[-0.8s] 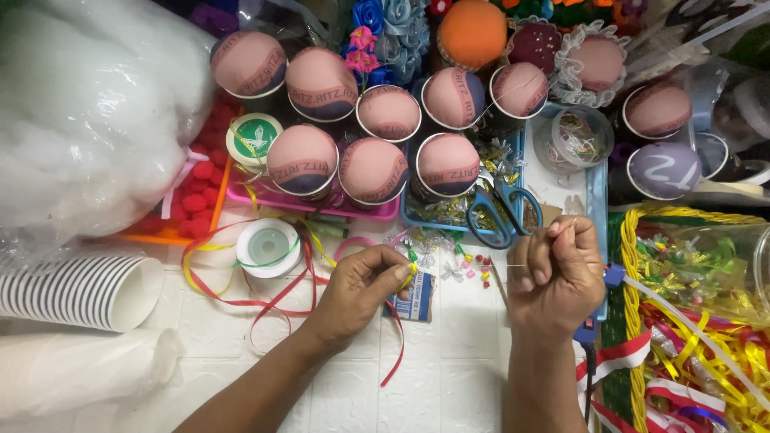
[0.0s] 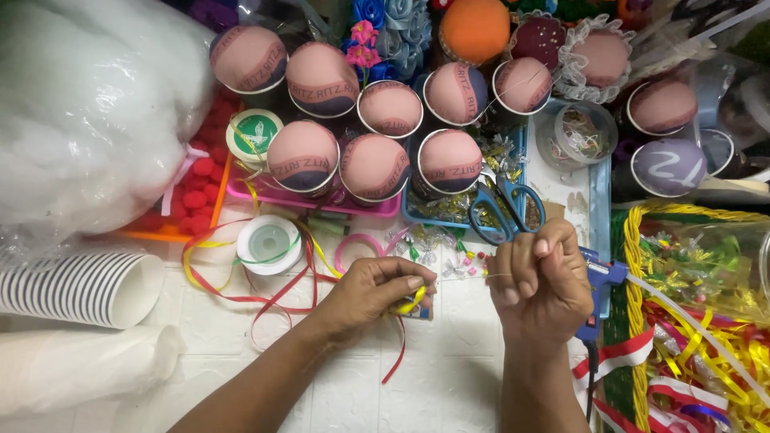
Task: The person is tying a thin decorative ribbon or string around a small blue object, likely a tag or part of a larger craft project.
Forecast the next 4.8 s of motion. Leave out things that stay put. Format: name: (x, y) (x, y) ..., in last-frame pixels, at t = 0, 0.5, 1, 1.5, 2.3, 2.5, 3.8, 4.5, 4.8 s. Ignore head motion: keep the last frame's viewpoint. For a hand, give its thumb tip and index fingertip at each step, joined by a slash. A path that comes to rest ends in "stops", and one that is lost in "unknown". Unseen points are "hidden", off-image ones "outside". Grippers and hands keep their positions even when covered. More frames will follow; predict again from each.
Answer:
small yellow ribbon piece with beads: (414, 298) (405, 304) (400, 297) (400, 297) (400, 282) (397, 280) (401, 268) (416, 274) (416, 276)
thin white thread: (491, 275) (502, 264) (513, 259) (513, 257) (511, 252) (509, 249) hidden hidden hidden
left hand: (423, 282)/(434, 274) (418, 285)/(430, 273) (414, 278)/(422, 267) (414, 279)/(421, 268) (404, 268)/(412, 256) (399, 264)/(412, 252) (401, 256)/(406, 242) (411, 269)/(417, 246) (410, 264)/(420, 249)
right hand: (553, 248)/(546, 252) (566, 229)/(564, 232) (589, 223)/(582, 229) (591, 221)/(582, 226) (588, 232)/(582, 229) (575, 241)/(569, 235) (428, 251)/(408, 244) (429, 261)/(417, 269) (429, 260)/(414, 269)

